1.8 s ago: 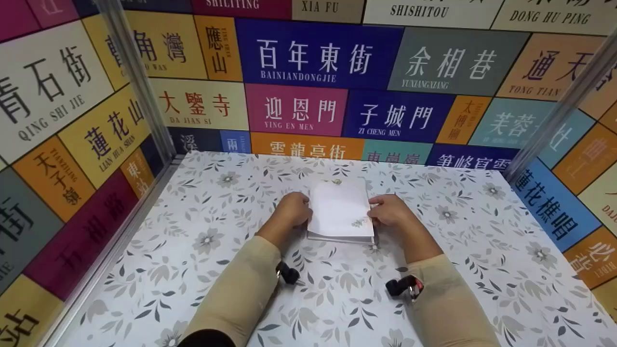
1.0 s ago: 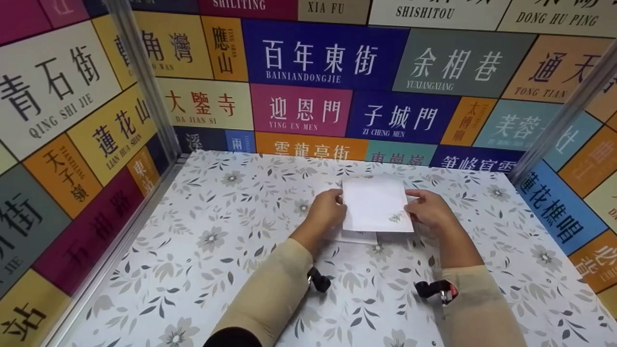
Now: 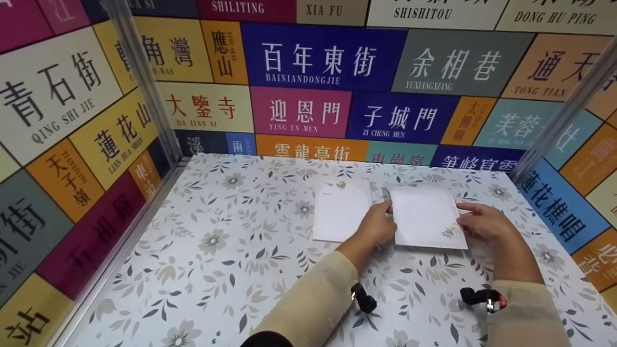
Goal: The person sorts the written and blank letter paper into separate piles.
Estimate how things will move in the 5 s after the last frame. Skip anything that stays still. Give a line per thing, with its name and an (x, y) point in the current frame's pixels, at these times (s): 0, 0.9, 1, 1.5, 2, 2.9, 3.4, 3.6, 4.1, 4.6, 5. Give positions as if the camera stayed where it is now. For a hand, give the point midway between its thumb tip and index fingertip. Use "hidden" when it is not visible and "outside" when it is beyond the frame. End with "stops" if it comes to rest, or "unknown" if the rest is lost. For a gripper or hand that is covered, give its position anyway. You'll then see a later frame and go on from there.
left hand: (398, 214) (398, 218) (397, 217) (388, 205) (352, 191) (330, 194) (336, 214) stops
right hand: (462, 207) (455, 221) (456, 221) (435, 203) (402, 196) (367, 197) (363, 216) stops

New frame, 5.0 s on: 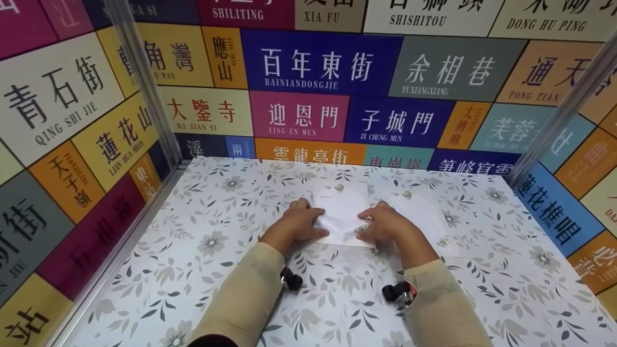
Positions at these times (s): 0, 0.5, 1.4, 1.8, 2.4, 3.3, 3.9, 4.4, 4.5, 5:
written floral letter paper: (341, 213) (341, 212) (337, 203) (326, 199) (286, 195) (269, 206) stops
left hand: (333, 217) (331, 217) (314, 199) (302, 194) (266, 190) (246, 199) (252, 194) (271, 193) (274, 194) (299, 195)
right hand: (363, 222) (365, 221) (371, 203) (359, 200) (316, 200) (298, 208) (306, 207) (334, 202) (340, 201) (359, 201)

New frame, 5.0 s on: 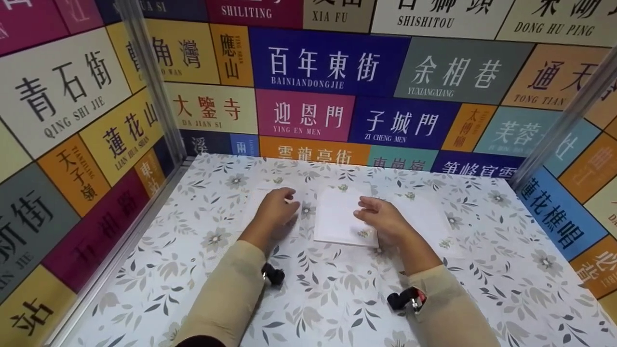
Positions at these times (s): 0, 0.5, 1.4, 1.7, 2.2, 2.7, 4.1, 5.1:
blank floral letter paper: (344, 214) (344, 214) (344, 214) (344, 214) (346, 213) (346, 210) (363, 209) (417, 219)
left hand: (303, 193) (331, 195) (338, 222) (338, 223) (338, 221) (338, 217) (340, 201) (395, 213)
right hand: (363, 201) (376, 202) (371, 226) (371, 227) (370, 226) (372, 221) (397, 205) (451, 216)

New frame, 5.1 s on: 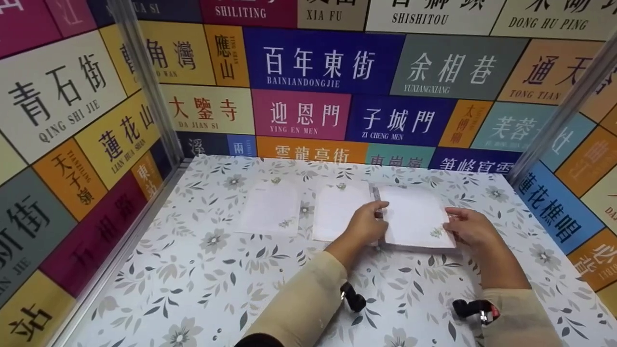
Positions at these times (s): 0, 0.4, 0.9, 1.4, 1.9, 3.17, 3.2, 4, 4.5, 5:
left hand: (393, 210) (404, 219) (405, 222) (389, 207) (360, 195) (338, 212) (338, 213) stops
right hand: (449, 213) (455, 221) (457, 222) (434, 206) (405, 197) (364, 217) stops

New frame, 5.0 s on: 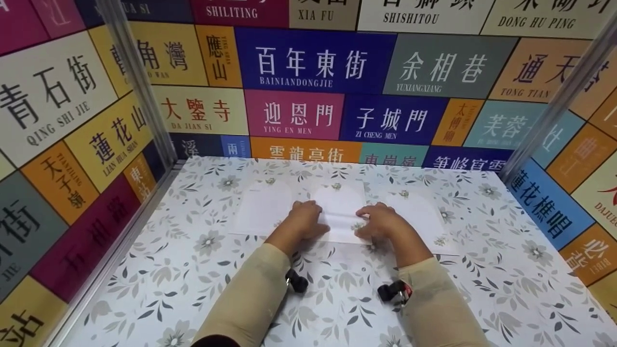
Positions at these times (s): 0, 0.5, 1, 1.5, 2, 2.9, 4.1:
blank floral letter paper: (339, 210) (340, 210) (340, 208) (340, 209) (350, 208) (396, 211) (414, 219)
left hand: (330, 216) (329, 209) (317, 201) (318, 201) (328, 199) (372, 203) (395, 218)
right hand: (362, 218) (364, 214) (374, 208) (376, 206) (382, 201) (430, 206) (452, 219)

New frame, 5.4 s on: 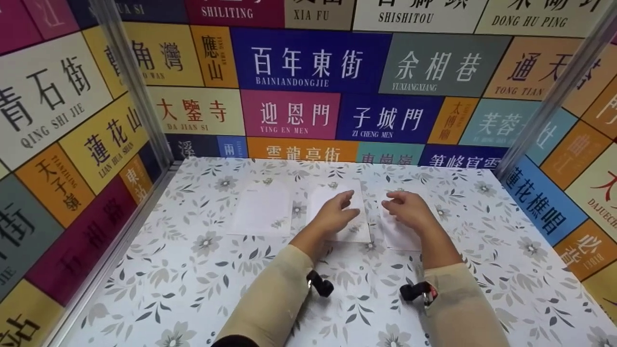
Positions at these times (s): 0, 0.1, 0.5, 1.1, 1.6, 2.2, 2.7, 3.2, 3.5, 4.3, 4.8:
blank floral letter paper: (335, 210) (335, 210) (335, 210) (335, 210) (335, 210) (336, 210) (336, 209) (337, 209) (338, 208) (337, 208) (347, 201)
left hand: (362, 196) (355, 194) (328, 187) (333, 204) (332, 217) (331, 215) (331, 215) (331, 213) (326, 204) (315, 202) (323, 196)
right hand: (391, 194) (383, 193) (363, 192) (353, 209) (356, 218) (356, 217) (359, 216) (360, 214) (368, 206) (371, 205) (383, 197)

